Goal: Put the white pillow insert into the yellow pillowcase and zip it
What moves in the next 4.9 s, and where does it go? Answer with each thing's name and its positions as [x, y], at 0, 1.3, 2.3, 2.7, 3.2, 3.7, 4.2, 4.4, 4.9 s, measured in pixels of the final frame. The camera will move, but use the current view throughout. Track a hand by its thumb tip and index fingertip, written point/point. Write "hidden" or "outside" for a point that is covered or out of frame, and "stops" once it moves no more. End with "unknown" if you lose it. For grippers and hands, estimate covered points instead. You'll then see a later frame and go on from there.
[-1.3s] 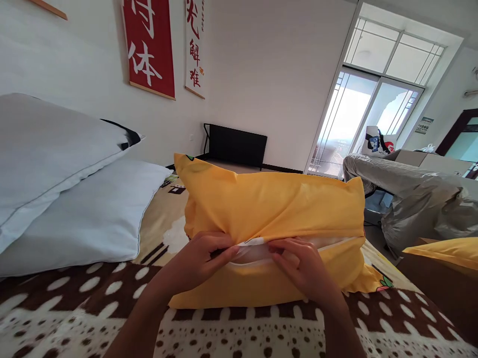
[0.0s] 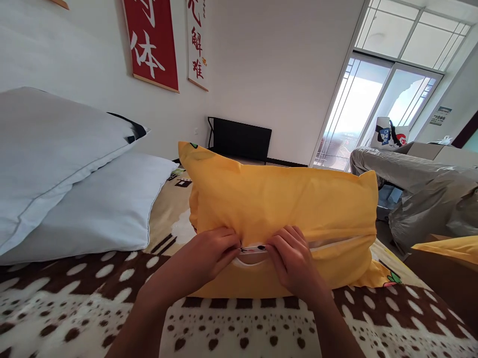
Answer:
left hand: [239, 249]/[231, 262] [238, 255]/[227, 269] [240, 246]/[234, 260] [238, 246]/[231, 260] [239, 246]/[233, 262] [236, 248]/[240, 248] [231, 247]/[224, 260] [226, 248]/[223, 257] [243, 241]/[245, 248]
right hand: [271, 245]/[269, 255] [238, 263]/[238, 273] [246, 260]/[248, 272] [244, 261]/[239, 261] [250, 254]/[249, 266] [249, 256]/[246, 266] [256, 249]/[255, 260] [258, 251]/[260, 269] [261, 250]/[262, 268]

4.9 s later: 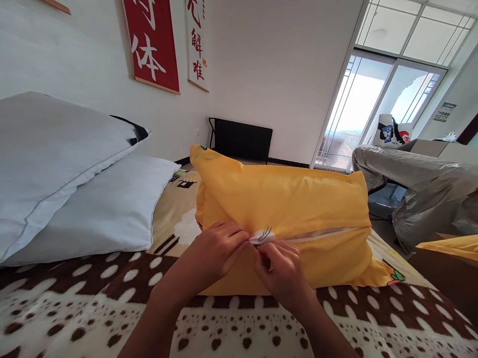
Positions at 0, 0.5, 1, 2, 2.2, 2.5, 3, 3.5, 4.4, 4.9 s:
yellow pillowcase with white insert: [282, 226] [281, 226] [280, 228] [278, 227] [277, 227] [277, 229] [279, 225] [258, 234] [254, 237] [256, 238]
left hand: [244, 241]/[247, 248] [246, 228]/[243, 239] [246, 232]/[241, 243] [243, 227]/[236, 242] [242, 227]/[236, 242] [249, 232]/[239, 241] [221, 229]/[230, 231] [224, 243]/[232, 231] [264, 236]/[261, 248] [265, 232]/[258, 246]
right hand: [263, 250]/[264, 268] [261, 242]/[255, 246] [260, 245]/[254, 247] [307, 222]/[306, 225] [311, 221]/[310, 224] [317, 220]/[315, 222] [323, 225]/[317, 229] [276, 243]/[272, 247] [301, 247]/[299, 255] [317, 251]/[313, 258]

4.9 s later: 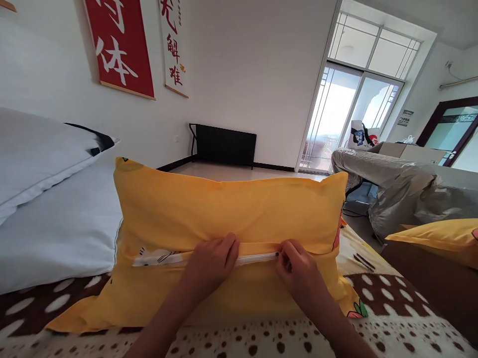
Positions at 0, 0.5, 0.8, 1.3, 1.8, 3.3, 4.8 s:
yellow pillowcase with white insert: [226, 249] [228, 249] [237, 244] [237, 241] [236, 237] [233, 235] [230, 240]
left hand: [235, 242]/[228, 256] [246, 251]/[231, 264] [270, 245]/[268, 243] [294, 235]/[296, 242] [297, 235]/[292, 244] [300, 236]/[294, 245] [304, 244]/[295, 247]
right hand: [287, 255]/[283, 263] [308, 262]/[307, 268] [313, 260]/[310, 266] [312, 253]/[313, 264] [299, 253]/[293, 259] [330, 246]/[331, 254] [325, 247]/[328, 253]

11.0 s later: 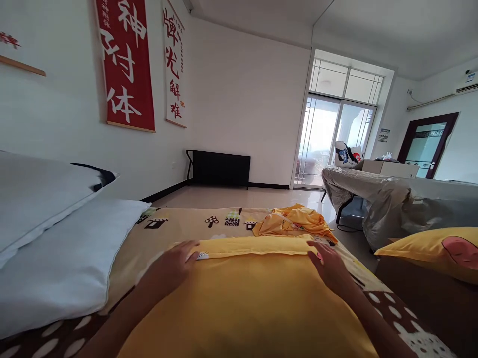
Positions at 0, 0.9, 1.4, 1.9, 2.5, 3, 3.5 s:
yellow pillowcase with white insert: [252, 296] [251, 282] [244, 277] [241, 285] [243, 304] [242, 302] [239, 309]
left hand: [196, 252]/[197, 246] [201, 260]/[207, 249] [212, 283]/[219, 268] [174, 294]/[182, 282] [245, 269]/[250, 273] [231, 277]/[236, 280] [176, 290]/[183, 286]
right hand: [310, 252]/[306, 245] [314, 265]/[306, 254] [287, 275]/[280, 267] [314, 280]/[309, 275] [251, 269]/[250, 272] [266, 272]/[266, 279] [313, 274]/[309, 277]

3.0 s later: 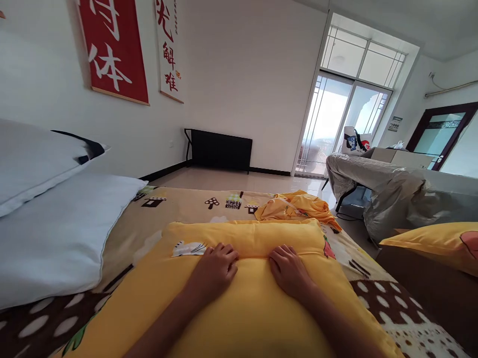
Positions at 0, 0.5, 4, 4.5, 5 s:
yellow pillowcase with white insert: [245, 288] [241, 294] [237, 295] [231, 313] [236, 296]
left hand: [233, 262]/[239, 265] [173, 273]/[181, 268] [138, 239]/[141, 237] [56, 192]/[31, 215] [50, 171]/[40, 185]
right hand: [271, 258]/[271, 265] [320, 262]/[315, 264] unknown

